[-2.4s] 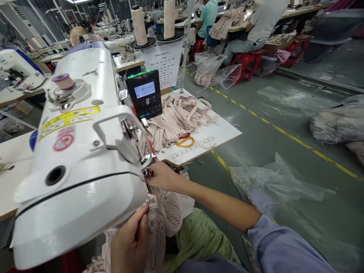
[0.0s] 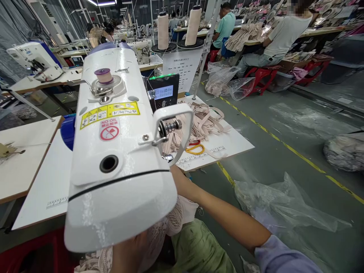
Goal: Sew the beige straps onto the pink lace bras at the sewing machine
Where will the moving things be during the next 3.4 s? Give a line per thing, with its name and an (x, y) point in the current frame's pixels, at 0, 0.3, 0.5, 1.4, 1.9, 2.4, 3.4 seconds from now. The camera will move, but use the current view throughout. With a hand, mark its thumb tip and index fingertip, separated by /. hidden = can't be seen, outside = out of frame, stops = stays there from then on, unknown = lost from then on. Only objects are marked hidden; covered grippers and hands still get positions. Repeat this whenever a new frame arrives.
pink lace bra with beige strap: (168, 224) (168, 217) (167, 213) (163, 216) (165, 221) (204, 241) (204, 252)
left hand: (145, 214)/(147, 204) (145, 215)/(147, 204) (144, 215)/(145, 206) (141, 208)/(142, 216) (140, 214)/(140, 226) outside (180, 233)/(183, 231)
right hand: (156, 175)/(158, 177) (155, 176)/(152, 175) (153, 176)/(151, 174) (154, 174)/(150, 172) (153, 174)/(153, 174) (238, 164)/(245, 171) (194, 219)/(197, 210)

